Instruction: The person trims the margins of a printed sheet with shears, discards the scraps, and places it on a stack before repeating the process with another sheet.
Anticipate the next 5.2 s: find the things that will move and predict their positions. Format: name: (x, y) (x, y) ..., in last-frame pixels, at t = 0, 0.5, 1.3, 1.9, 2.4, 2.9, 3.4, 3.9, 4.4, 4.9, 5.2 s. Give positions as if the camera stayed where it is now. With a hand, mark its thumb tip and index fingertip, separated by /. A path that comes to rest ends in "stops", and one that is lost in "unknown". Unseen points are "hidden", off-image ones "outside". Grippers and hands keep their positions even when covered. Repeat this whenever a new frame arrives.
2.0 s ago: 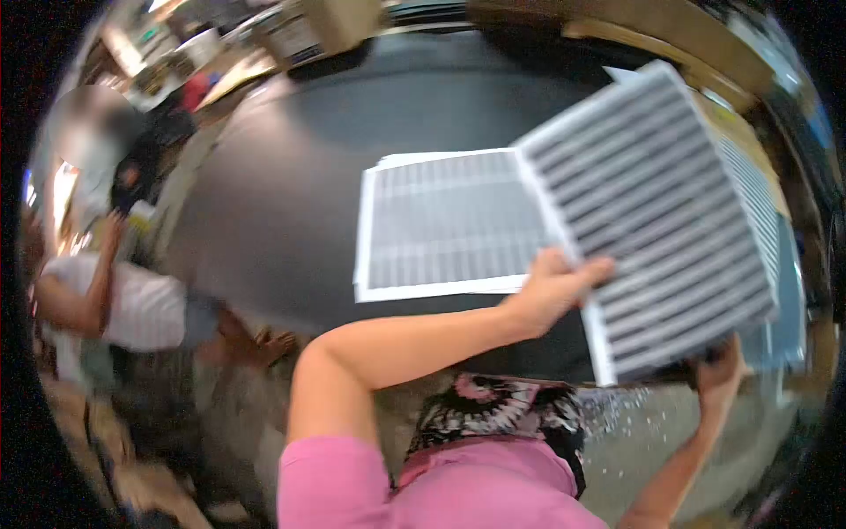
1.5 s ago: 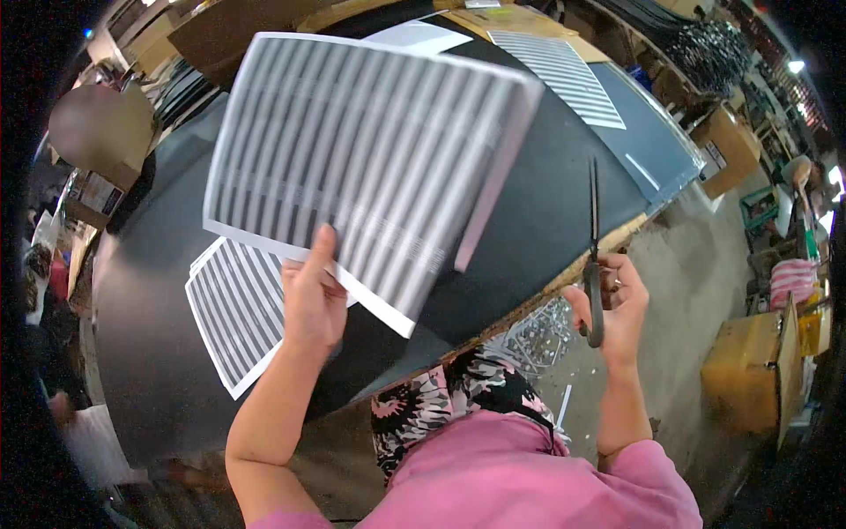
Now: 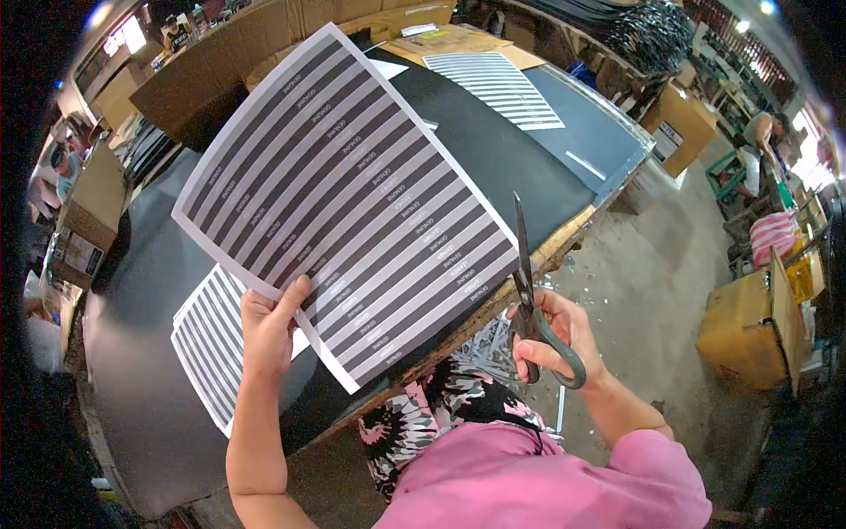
striped printed sheet: (346, 205) (342, 208) (345, 216) (343, 215) (350, 216) (383, 258) (383, 256) (381, 252) (385, 255) (407, 273) (402, 268)
dark metal shears: (527, 298) (528, 306) (529, 310) (527, 313) (530, 324) (535, 347) (541, 345) (541, 345) (545, 355) (549, 343) (549, 341)
left hand: (302, 279)/(302, 263) (298, 282)/(298, 271) (297, 282)/(299, 267) (299, 284)/(302, 269) (302, 283)/(304, 269) (330, 297)/(336, 283) (332, 298)/(339, 284) (331, 296)/(336, 283) (333, 298)/(339, 285) (354, 310)/(358, 293) (350, 309)/(354, 291)
right hand: (519, 348)/(517, 316) (521, 358)/(525, 320) (521, 363)/(526, 325) (520, 361)/(533, 331) (519, 366)/(531, 340) (516, 372)/(520, 340) (515, 361)/(523, 334) (515, 361)/(521, 335) (521, 360)/(527, 338) (513, 341)/(521, 305) (511, 335)/(520, 304)

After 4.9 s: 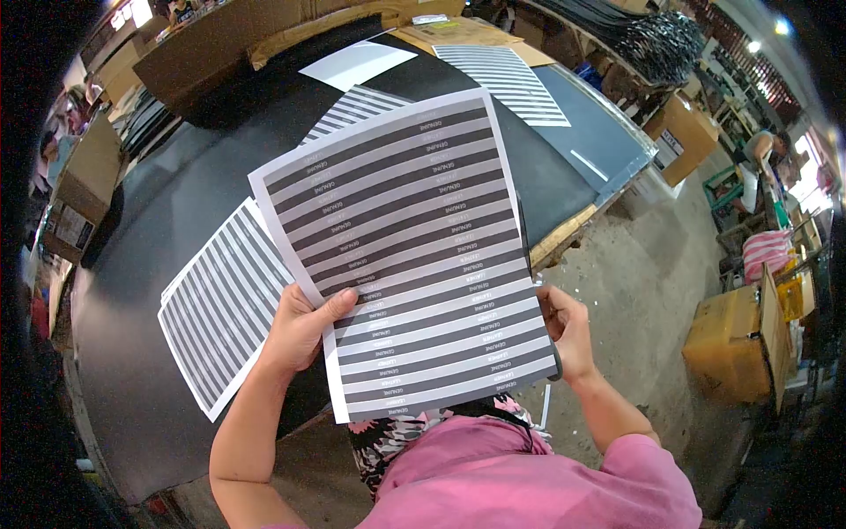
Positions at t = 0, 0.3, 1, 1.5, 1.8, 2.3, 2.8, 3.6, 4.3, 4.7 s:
striped printed sheet: (410, 258) (405, 253) (406, 255) (420, 272) (413, 265) (413, 265) (414, 267) (432, 286) stops
dark metal shears: (550, 337) (549, 336) (545, 330) (548, 328) (547, 317) (546, 319) (546, 311) (551, 291) (550, 300) (550, 304)
left hand: (353, 293)/(357, 276) (349, 292)/(353, 274) (350, 291)/(355, 273) (366, 306)/(368, 290) (360, 301)/(365, 285) (361, 301)/(363, 285) (363, 303)/(365, 287) (374, 318)/(375, 298) stops
right hand: (514, 333)/(523, 298) (512, 328)/(521, 297) (514, 327)/(524, 304) (515, 316)/(524, 287) (510, 304)/(520, 274) (508, 305)/(517, 275) (510, 303)/(521, 278) (516, 285)/(527, 255) (515, 282)/(526, 258) (517, 285)/(527, 264)

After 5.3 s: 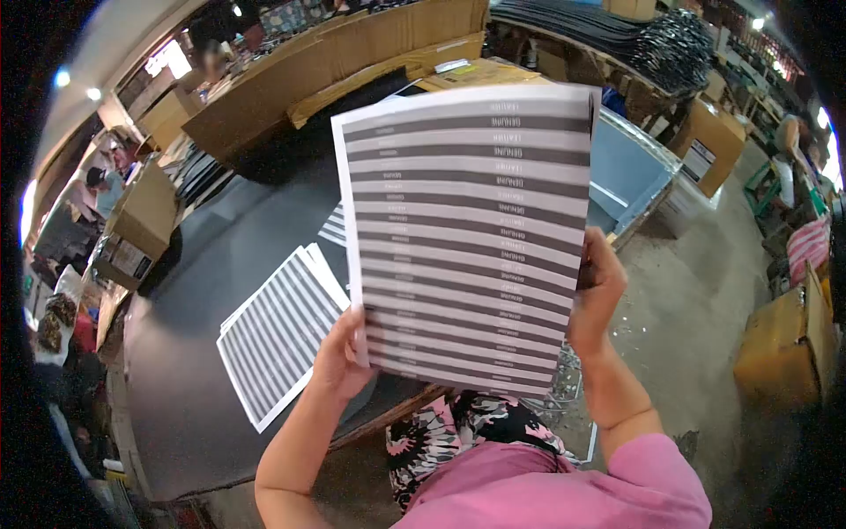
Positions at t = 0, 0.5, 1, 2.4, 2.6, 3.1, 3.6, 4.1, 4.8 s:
striped printed sheet: (465, 238) (509, 207) (461, 216) (419, 240) (413, 228) (426, 241) (429, 244) stops
dark metal shears: (583, 271) (601, 307) (613, 334) (592, 391) (608, 389) (567, 365) (566, 341) stops
left hand: (355, 307)/(381, 306) (432, 329)/(457, 309) (380, 264)/(378, 253) (343, 259)/(345, 255) (332, 254)/(335, 252) (347, 262)/(348, 257) (352, 265)/(352, 261) stops
right hand: (539, 260)/(560, 229) (592, 252)/(606, 232) (587, 359)/(598, 341) (631, 421)/(561, 410) (650, 407)/(583, 414) (552, 403)/(561, 374) (547, 378)/(560, 350) stops

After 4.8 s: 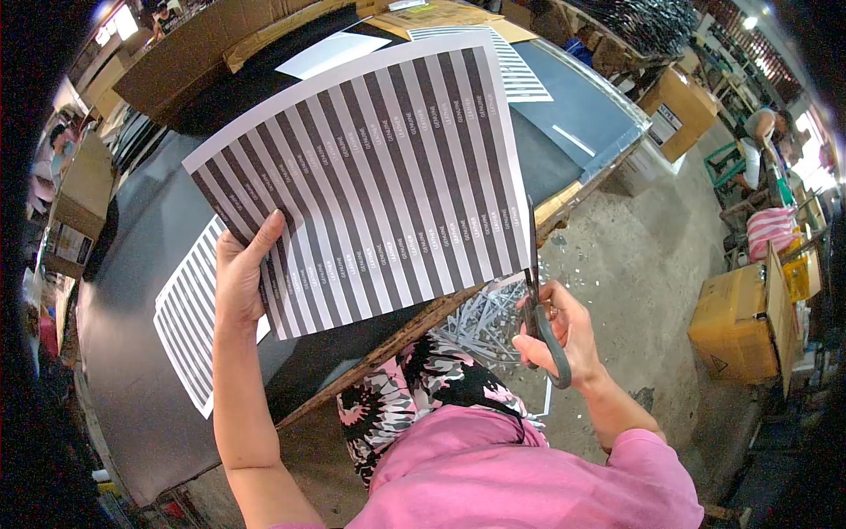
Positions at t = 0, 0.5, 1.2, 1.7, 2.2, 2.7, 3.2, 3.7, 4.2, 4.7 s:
striped printed sheet: (373, 188) (372, 189) (371, 187) (373, 189) (373, 190) (375, 187) (404, 214) (404, 209) (404, 213) (411, 213)
dark metal shears: (535, 299) (534, 299) (535, 299) (535, 300) (535, 300) (533, 299) (553, 313) (551, 310) (551, 313) (554, 319)
left hand: (277, 216)/(281, 211) (277, 215)/(282, 211) (276, 214)/(280, 209) (276, 215)/(280, 211) (278, 216)/(282, 208) (277, 215)/(281, 211) (304, 231)/(308, 224) (305, 226)/(307, 220) (308, 228)/(309, 222) (317, 230)/(316, 226)
right hand: (513, 343)/(529, 308) (513, 344)/(529, 307) (512, 343)/(528, 306) (513, 339)/(529, 308) (512, 339)/(530, 315) (511, 336)/(526, 315) (524, 317)/(534, 289) stops

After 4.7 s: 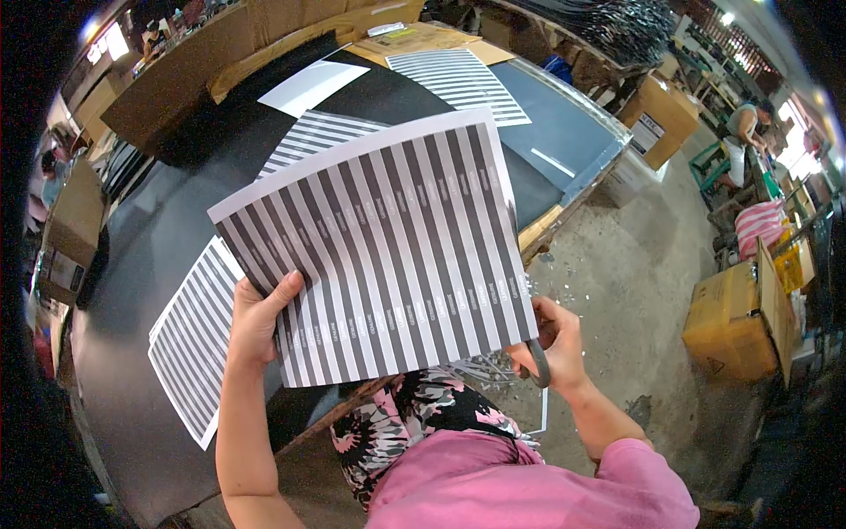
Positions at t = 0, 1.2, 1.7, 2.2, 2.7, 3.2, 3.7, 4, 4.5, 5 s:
striped printed sheet: (389, 251) (403, 267) (406, 281) (411, 285) (414, 276) (437, 198) (349, 193) (335, 193) (361, 221) (359, 221)
dark metal shears: (535, 346) (549, 332) (550, 331) (552, 303) (548, 298) (562, 208) (514, 282) (519, 334) (509, 345) (510, 342)
left hand: (298, 273)/(297, 268) (312, 282)/(310, 275) (322, 290)/(319, 283) (324, 293)/(322, 287) (321, 287)/(318, 280) (289, 286)/(343, 268) (305, 280)/(306, 276) (298, 272)/(307, 281) (305, 279)/(312, 259) (305, 278)/(311, 261)
right hand: (505, 343)/(513, 319) (512, 312)/(522, 287) (512, 313)/(523, 283) (515, 289)/(527, 264) (514, 285)/(524, 261) (504, 242)/(528, 203) (475, 321)/(491, 296) (497, 370)/(502, 349) (491, 394)/(497, 360) (496, 384)/(497, 353)

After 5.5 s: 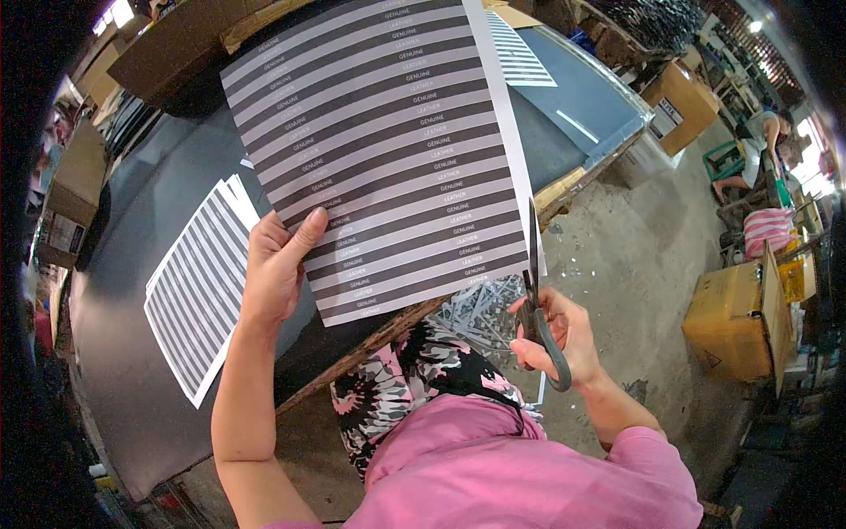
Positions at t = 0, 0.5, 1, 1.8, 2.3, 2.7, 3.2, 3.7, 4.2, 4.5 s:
striped printed sheet: (383, 156) (380, 154) (382, 159) (408, 183) (407, 179) (403, 178) (415, 193) (425, 200) stops
dark metal shears: (534, 298) (534, 298) (532, 300) (544, 305) (544, 306) (543, 305) (543, 308) (553, 305) stops
left hand: (319, 210)/(326, 200) (316, 212)/(321, 200) (318, 208)/(323, 204) (349, 233)/(359, 220) (347, 229)/(355, 217) (345, 229)/(352, 217) (354, 235)/(348, 200) (365, 248)/(360, 213) stops
right hand: (516, 342)/(518, 309) (515, 339)/(523, 310) (511, 341)/(522, 317) (517, 320)/(528, 296) (516, 311)/(526, 292) (515, 309)/(526, 293) (514, 316)/(524, 295) (516, 296)/(529, 261) stops

